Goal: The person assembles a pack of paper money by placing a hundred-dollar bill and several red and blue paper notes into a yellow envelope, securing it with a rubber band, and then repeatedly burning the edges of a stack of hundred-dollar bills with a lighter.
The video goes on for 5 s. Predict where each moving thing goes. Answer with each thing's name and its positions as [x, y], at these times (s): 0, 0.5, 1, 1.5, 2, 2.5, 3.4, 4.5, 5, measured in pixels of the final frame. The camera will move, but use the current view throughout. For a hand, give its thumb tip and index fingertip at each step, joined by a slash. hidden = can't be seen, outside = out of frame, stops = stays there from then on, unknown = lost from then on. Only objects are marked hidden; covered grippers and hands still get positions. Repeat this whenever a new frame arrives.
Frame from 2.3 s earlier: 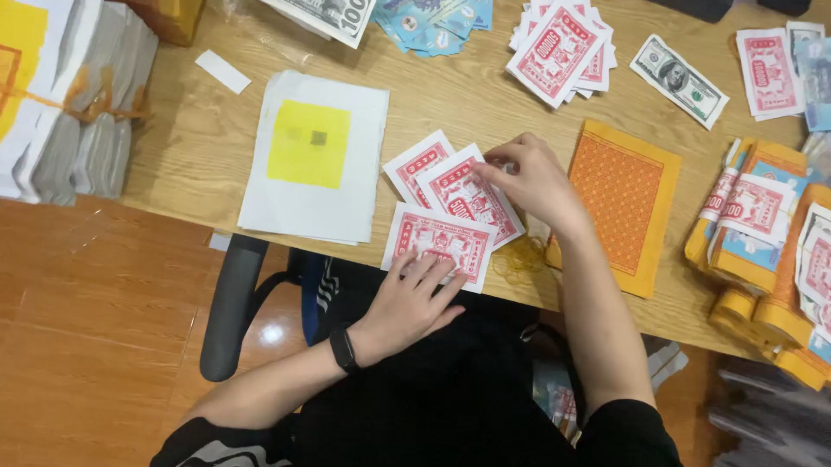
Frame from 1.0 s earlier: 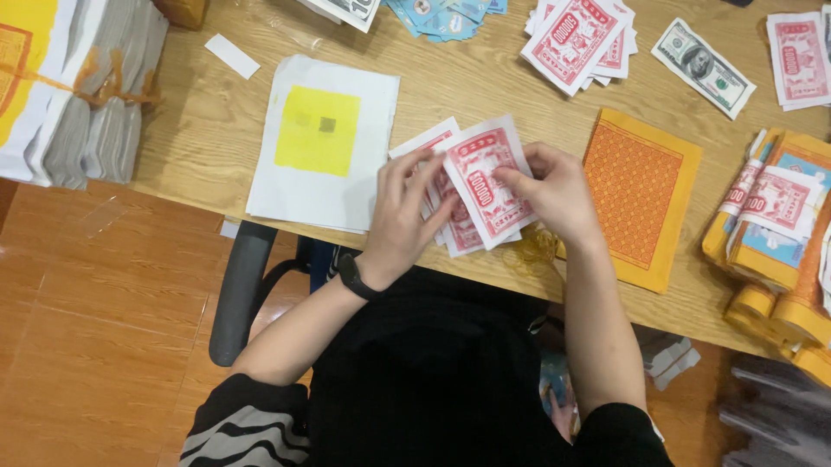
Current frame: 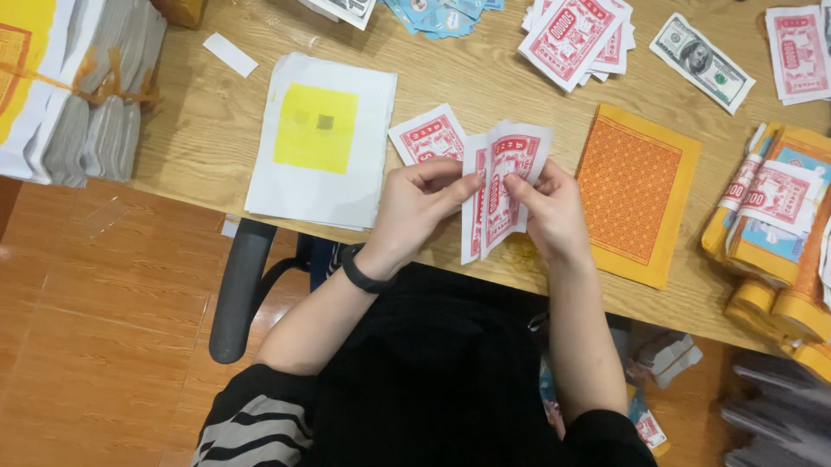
bunch of red and white paper notes: [501, 189] [505, 191] [499, 189] [505, 192] [503, 190] [502, 191] [462, 145] [504, 89] [583, 19]
left hand: [478, 180]/[472, 174] [483, 196]/[471, 155] [453, 172]/[447, 150] [468, 181]/[466, 166] [472, 184]/[468, 166] [462, 180]/[462, 172] [438, 175]/[432, 174] [475, 101]/[478, 92] [463, 97]/[464, 81]
right hand: [499, 175]/[509, 157] [500, 177]/[505, 160] [510, 171]/[514, 153] [509, 176]/[507, 158] [508, 173]/[509, 156] [507, 173]/[508, 153] [471, 142]/[479, 117] [504, 112]/[503, 92] [616, 45]/[610, 42]

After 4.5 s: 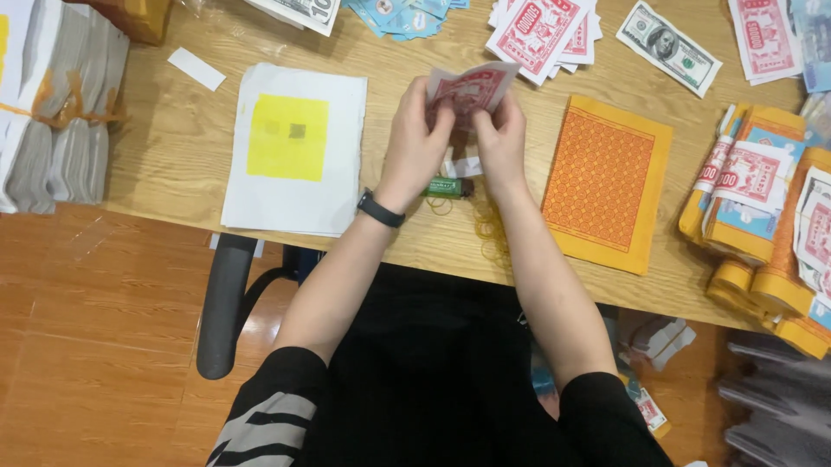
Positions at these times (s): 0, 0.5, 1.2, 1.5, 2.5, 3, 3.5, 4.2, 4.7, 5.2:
bunch of red and white paper notes: [470, 91] [544, 18] [519, 23] stops
white paper sheets with yellow square: [295, 149] [295, 149] [295, 149] [295, 149] [301, 148] [296, 115] [471, 137] [489, 155] [508, 176] [536, 191]
orange patterned paper sheets with yellow border: [604, 183] [604, 183] [605, 176] [610, 174] [668, 144] [609, 102] [532, 138] [533, 106] [529, 118] [548, 140]
left hand: [445, 103]/[447, 94] [431, 101]/[432, 85] [501, 197]/[518, 180] [579, 209]/[567, 173] [275, 152]/[224, 119] [267, 133]/[262, 94] [422, 114]/[408, 113] [439, 146]/[410, 143] [424, 174]/[417, 80] [434, 170]/[454, 147]
right hand: [476, 112]/[473, 92] [581, 39]/[575, 36] [662, 139]/[667, 143] [638, 166]/[674, 161] [720, 138]/[737, 115] [652, 110]/[689, 77] [535, 142]/[548, 110] [690, 154]/[564, 127] [575, 170]/[574, 145] [615, 177]/[599, 131]

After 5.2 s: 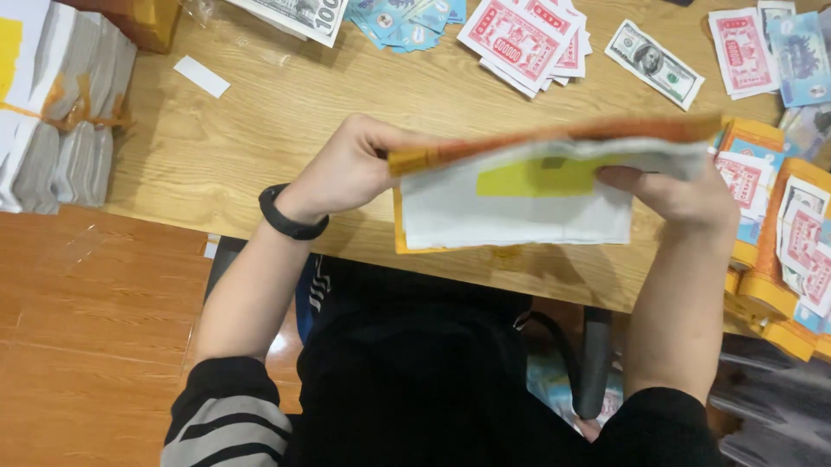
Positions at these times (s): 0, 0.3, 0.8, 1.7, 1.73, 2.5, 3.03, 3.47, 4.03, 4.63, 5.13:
white paper sheets with yellow square: [532, 192] [511, 191] [480, 191] [419, 184] [419, 184] hidden hidden [334, 103] [319, 111] [363, 130] [368, 132]
orange patterned paper sheets with yellow border: [545, 137] [579, 232] [442, 191] [389, 184] [389, 183] [440, 130] [319, 129] [307, 131] [292, 130] [350, 137] [357, 146]
single hundred-dollar bill: [654, 64] [654, 64] [654, 64] [662, 46] [665, 45] [449, 109] [300, 111] [280, 106] [271, 113] [310, 126] [305, 112]
blue paper note: hidden hidden hidden hidden hidden outside outside outside [392, 43] [382, 105] [381, 123]
left hand: [436, 169]/[455, 147] [442, 246]/[494, 203] [434, 171]/[449, 169] [383, 157]/[399, 150] [382, 156]/[398, 149] [423, 113]/[425, 89] [311, 132]/[305, 110] [295, 133]/[292, 118] [284, 137]/[284, 126] [339, 137]/[341, 119] [351, 140]/[359, 118]
right hand: [607, 179]/[592, 135] [644, 186]/[629, 179] [659, 37]/[640, 34] [634, 89]/[652, 77] [642, 85]/[661, 70] [465, 110]/[460, 127] outside/[416, 3] [432, 5]/outside unknown

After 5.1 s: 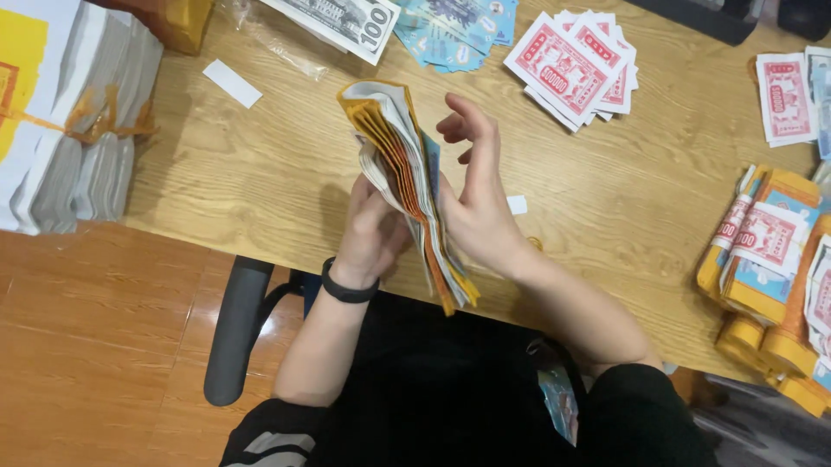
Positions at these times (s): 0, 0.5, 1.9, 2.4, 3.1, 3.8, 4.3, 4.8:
red and white paper note: hidden [554, 69] [511, 200] [537, 244] [454, 214] [545, 307] [539, 291] [636, 260]
white paper sheets with yellow square: [422, 182] [409, 184] hidden [548, 137] [418, 96] [581, 225] [585, 236] [755, 187]
orange patterned paper sheets with yellow border: [408, 195] [397, 195] [472, 194] [540, 212] [414, 169] [568, 290] [536, 269] [741, 254]
single hundred-dollar bill: [384, 188] [371, 178] [469, 199] [527, 234] [429, 201] [534, 295] [522, 278] [646, 250]
blue paper note: [432, 169] [422, 193] [523, 130] [502, 134] [472, 140] hidden hidden hidden
yellow rubber band: hidden hidden hidden hidden [543, 253] [585, 271] [622, 288] [631, 260]
left hand: [402, 187]/[410, 162] [390, 183]/[407, 161] [466, 177]/[474, 154] [522, 226]/[522, 184] [432, 202]/[425, 178] [549, 299]/[547, 286] [529, 272]/[533, 243] [608, 289]/[602, 271]
right hand: [438, 168]/[456, 96] [561, 82]/[582, 49] [511, 260]/[495, 213] [546, 235]/[563, 202] [543, 251]/[542, 241] [547, 282]/[555, 270] [616, 294]/[607, 258] [637, 252]/[680, 242]

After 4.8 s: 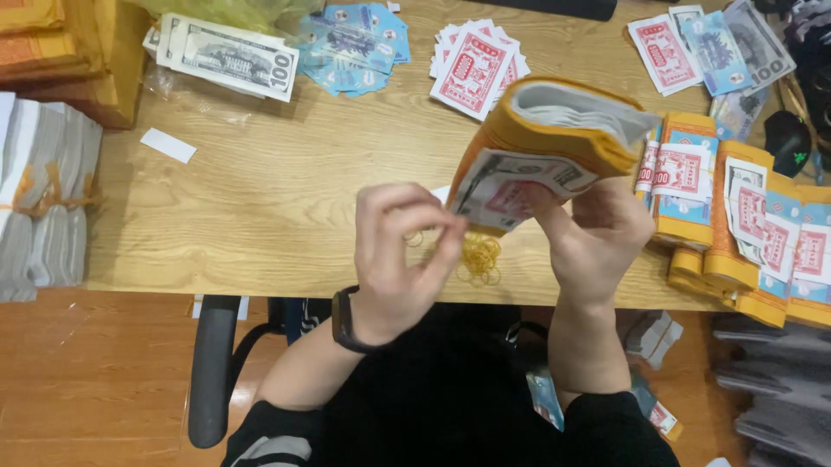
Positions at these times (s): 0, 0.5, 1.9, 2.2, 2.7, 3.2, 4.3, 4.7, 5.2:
red and white paper note: [514, 198] [517, 173] [656, 180] outside hidden hidden hidden hidden hidden
white paper sheets with yellow square: [578, 110] [472, 92] hidden hidden hidden hidden hidden hidden hidden
orange patterned paper sheets with yellow border: [545, 156] [473, 115] [676, 161] outside [779, 228] [779, 228] [779, 228] hidden hidden
single hundred-dollar bill: [519, 188] [460, 132] [645, 172] outside hidden hidden hidden hidden hidden
yellow rubber band: [520, 203] [498, 160] [631, 178] outside hidden hidden hidden hidden hidden
green lighter: [412, 220] [412, 220] [412, 220] [412, 220] [412, 220] [412, 220] [426, 219] [419, 224] [384, 197]
left hand: [475, 220]/[457, 202] [495, 174]/[490, 172] [525, 209]/[521, 155] [427, 203]/[433, 180] [357, 198]/[367, 180] [168, 177]/[168, 159] [424, 228]/[429, 207] [419, 228]/[421, 204] unknown
right hand: [515, 192]/[540, 172] [506, 156]/[514, 169] [661, 182]/[657, 166] outside unknown

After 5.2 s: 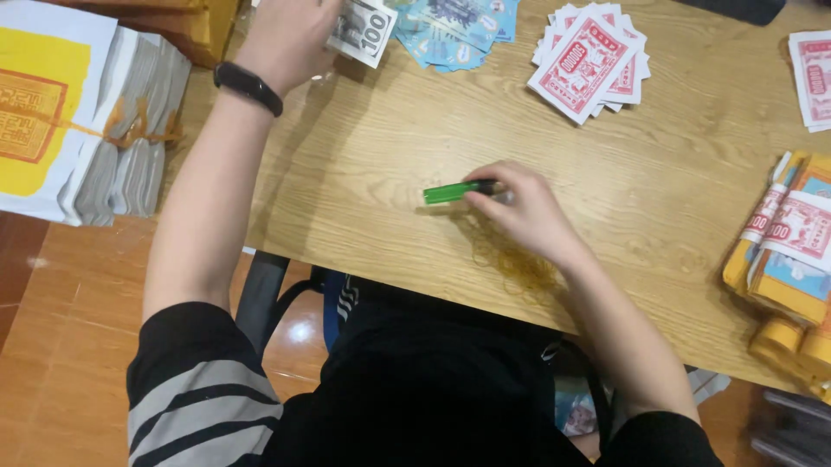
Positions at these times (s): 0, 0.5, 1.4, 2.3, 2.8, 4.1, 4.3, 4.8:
green lighter: [460, 192] [393, 180] hidden [384, 184] [384, 184] [397, 213] [426, 193] [469, 231]
stack of hundred-dollar bills: [344, 9] [351, 0] [457, 131] [287, 126] [314, 150] [390, 195] [415, 172] [484, 221]
right hand: [467, 197]/[466, 183] [406, 190]/[405, 155] [480, 131]/[502, 82] [491, 182]/[477, 179] [418, 162]/[403, 163] [406, 213]/[397, 202] [424, 215]/[439, 209] [496, 249]/[478, 227]

